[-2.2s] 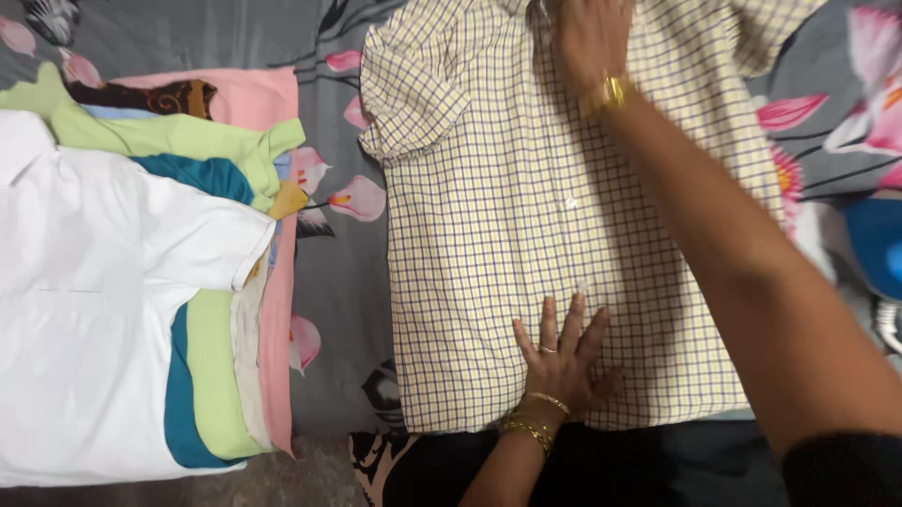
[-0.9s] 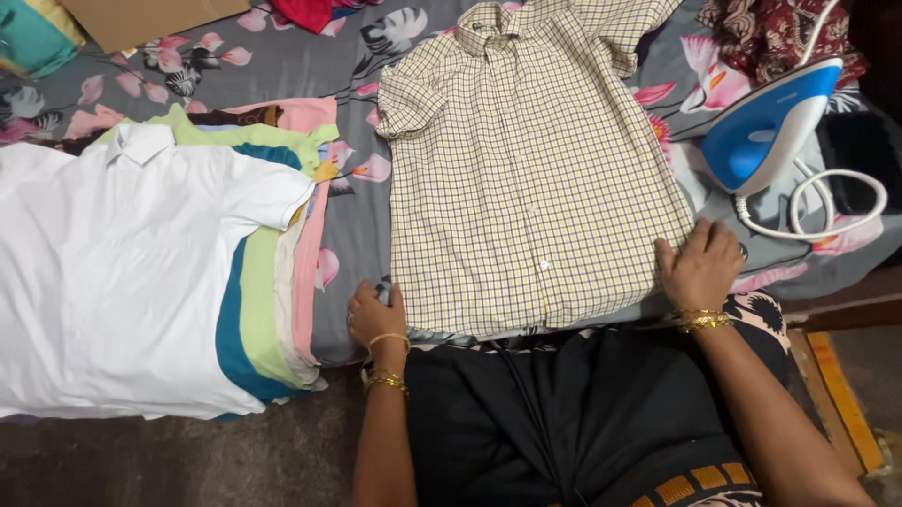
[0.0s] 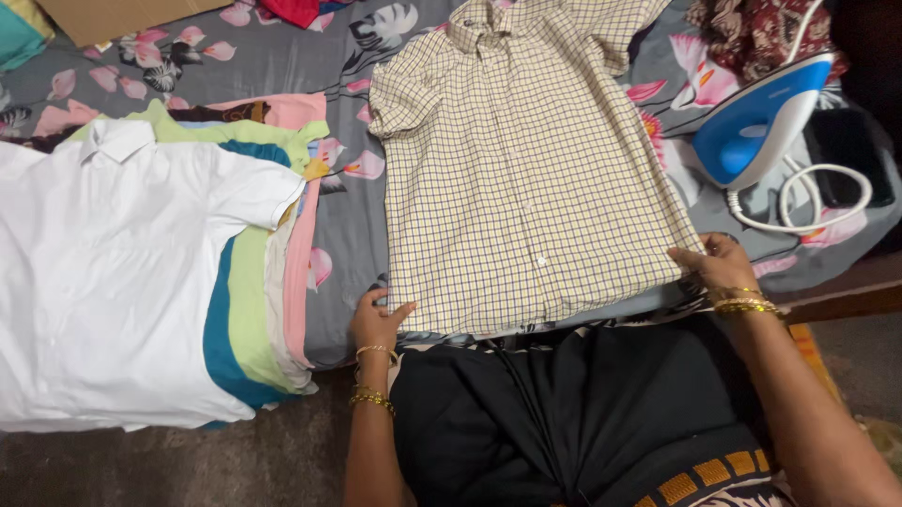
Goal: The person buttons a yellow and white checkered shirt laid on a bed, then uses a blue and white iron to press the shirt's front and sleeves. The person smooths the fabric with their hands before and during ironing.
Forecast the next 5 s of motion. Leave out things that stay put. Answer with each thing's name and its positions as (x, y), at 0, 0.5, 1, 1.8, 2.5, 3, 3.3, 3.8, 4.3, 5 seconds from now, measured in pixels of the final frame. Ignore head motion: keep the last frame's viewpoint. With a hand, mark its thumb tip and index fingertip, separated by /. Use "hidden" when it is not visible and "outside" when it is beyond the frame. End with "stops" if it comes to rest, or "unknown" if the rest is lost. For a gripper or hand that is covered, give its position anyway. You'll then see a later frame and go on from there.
yellow and white checkered shirt: (521, 169) (522, 174) (521, 173) (519, 225) (522, 268) (513, 257) (508, 263) (506, 262) (499, 246) (502, 247)
left hand: (414, 306)/(384, 294) (402, 304)/(385, 294) (417, 290)/(379, 253) (392, 370)/(381, 332) (387, 436)/(375, 391) (438, 239)/(412, 194) (329, 228)/(318, 219) (302, 230)/(296, 238) (298, 217)/(292, 221) (302, 233)/(290, 241)
right hand: (673, 253)/(682, 249) (682, 252)/(681, 260) (661, 246)/(687, 208) (688, 336)/(682, 282) (697, 385)/(689, 330) (515, 254)/(508, 212) (504, 236)/(505, 197) (434, 221)/(433, 194) (395, 204)/(405, 169) (400, 204)/(405, 174)

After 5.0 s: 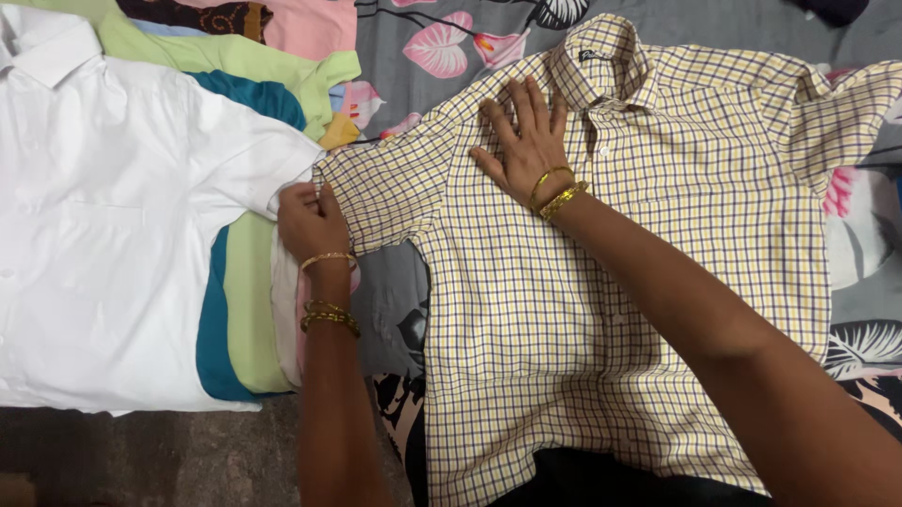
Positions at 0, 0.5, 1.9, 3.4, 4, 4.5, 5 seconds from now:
left hand: (330, 182)/(313, 189) (337, 173)/(320, 185) (333, 181)/(338, 175) (340, 157)/(333, 116) (445, 281)/(435, 252) (543, 272)/(540, 243) (751, 204)/(733, 150)

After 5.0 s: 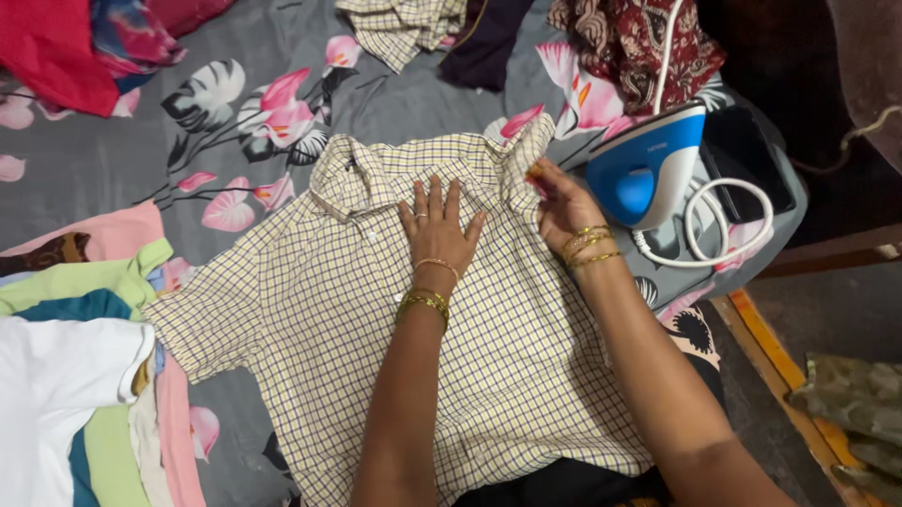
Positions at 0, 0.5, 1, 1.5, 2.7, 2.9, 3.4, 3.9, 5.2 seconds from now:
yellow and white checkered shirt: (430, 321) (434, 316) (443, 310) (443, 297) (399, 307) stops
left hand: (482, 214)/(454, 183) (474, 191)/(447, 165) (485, 131)/(479, 117) (492, 139)/(484, 104) (386, 164)/(377, 129) (388, 169)/(367, 140) (368, 146)/(345, 131) (422, 223)/(401, 195) (428, 221)/(389, 191)
right hand: (543, 168)/(533, 166) (548, 201)/(573, 163) (545, 205)/(566, 158) (550, 212)/(573, 176) (442, 315)/(434, 279) (398, 306)/(385, 261) (384, 305)/(378, 251) (428, 224)/(437, 183) (499, 203)/(513, 174)

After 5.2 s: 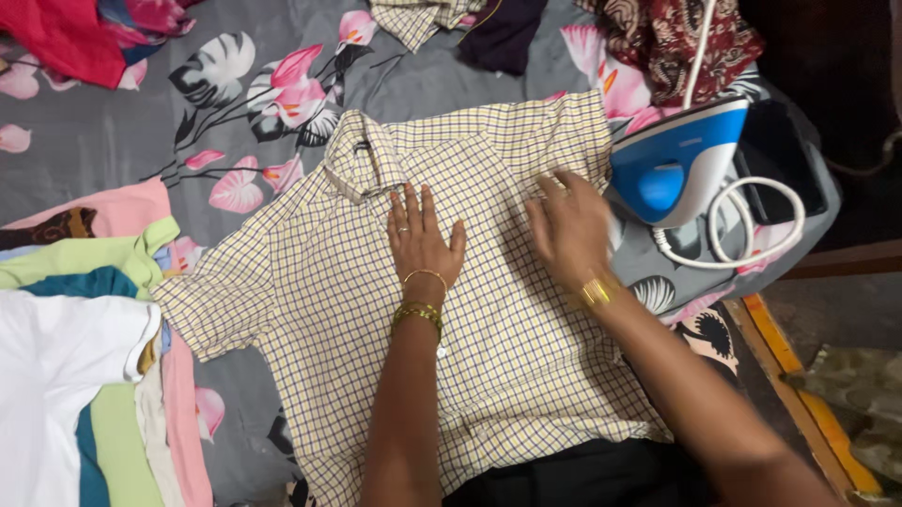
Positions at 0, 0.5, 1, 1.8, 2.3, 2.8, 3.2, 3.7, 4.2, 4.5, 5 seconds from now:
blue and white iron: (678, 163) (683, 167) (737, 156) (748, 159) (562, 249) (468, 223) (459, 205) (460, 230) (434, 193) (442, 208) (458, 212)
left hand: (459, 220)/(420, 187) (462, 219)/(435, 187) (610, 159)/(566, 148) (554, 262)/(539, 227) (477, 322)/(433, 283) stops
right hand: (537, 204)/(553, 174) (664, 206)/(692, 196) (707, 194)/(740, 190) (710, 197)/(740, 191) (558, 243)/(579, 228) (438, 196)/(470, 186) (429, 183)/(449, 172) (425, 207)/(456, 191) (396, 169)/(429, 153) (407, 180)/(437, 165) (423, 184)/(453, 178)

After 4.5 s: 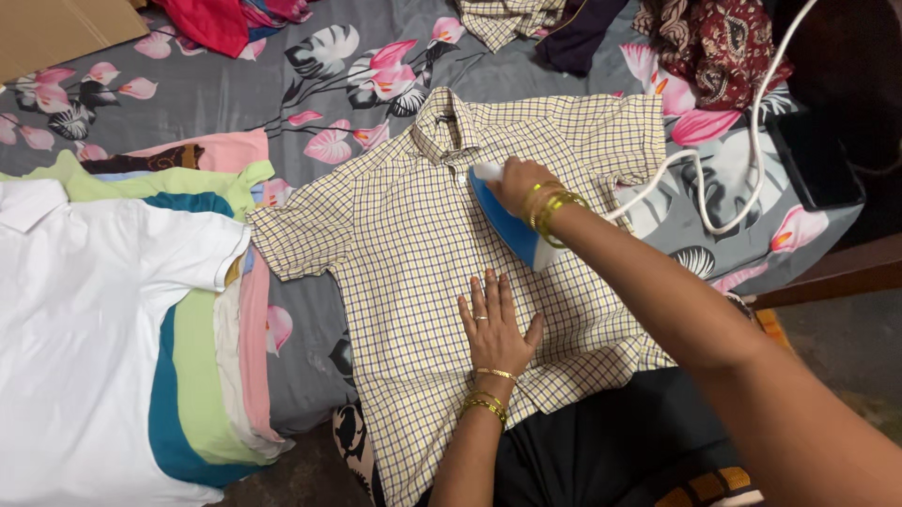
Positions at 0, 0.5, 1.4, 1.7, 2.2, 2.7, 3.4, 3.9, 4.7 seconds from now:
blue and white iron: (512, 214) (524, 222) (526, 237) (528, 233) (503, 226) (527, 229) (550, 271) (545, 273) (513, 260)
left hand: (539, 312)/(499, 277) (541, 314)/(501, 278) (539, 314)/(499, 278) (539, 314)/(499, 277) (538, 314)/(499, 278) (539, 316)/(501, 278) (540, 316)/(496, 283) (540, 332)/(503, 291) (530, 352)/(508, 296)
right hand: (489, 182)/(513, 176) (500, 190)/(523, 190) (504, 219)/(529, 208) (513, 216)/(541, 208) (481, 210)/(501, 195) (500, 205)/(522, 194) (528, 264)/(546, 246) (518, 261)/(532, 238) (487, 250)/(501, 226)

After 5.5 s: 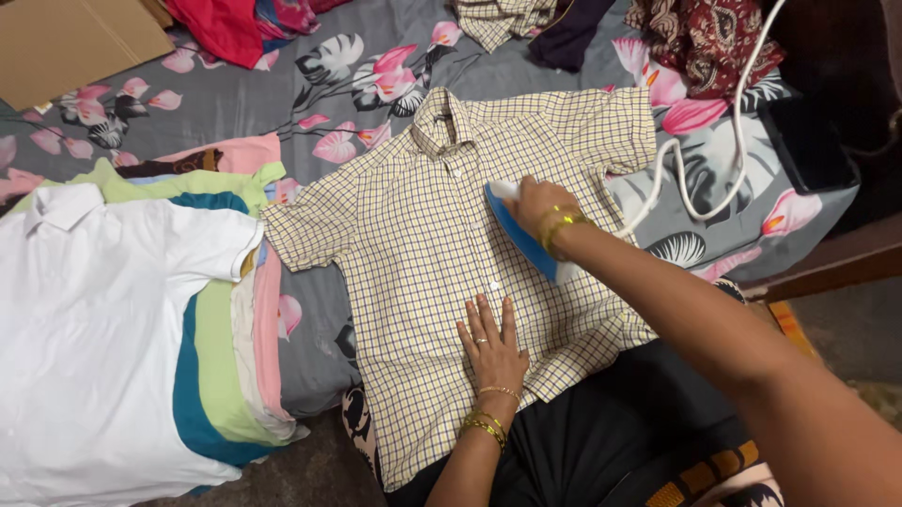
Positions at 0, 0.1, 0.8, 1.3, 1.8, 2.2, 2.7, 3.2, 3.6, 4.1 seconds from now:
blue and white iron: (528, 230) (525, 223) (587, 243) (551, 193) (536, 163) (549, 197) (500, 157) (516, 162) (507, 141) (531, 141)
left hand: (528, 352)/(504, 298) (528, 351)/(504, 298) (544, 294)/(510, 268) (545, 261)/(508, 228) (544, 261)/(507, 226) (543, 261)/(507, 227) (540, 263)/(504, 231) stops
right hand: (505, 201)/(531, 198) (503, 192)/(528, 187) (569, 216)/(597, 213) (530, 160)/(556, 159) (512, 128)/(537, 128) (523, 175)/(543, 161) (479, 124)/(502, 122) (490, 128)/(514, 123) (482, 109)/(503, 105) (507, 111)/(529, 106)

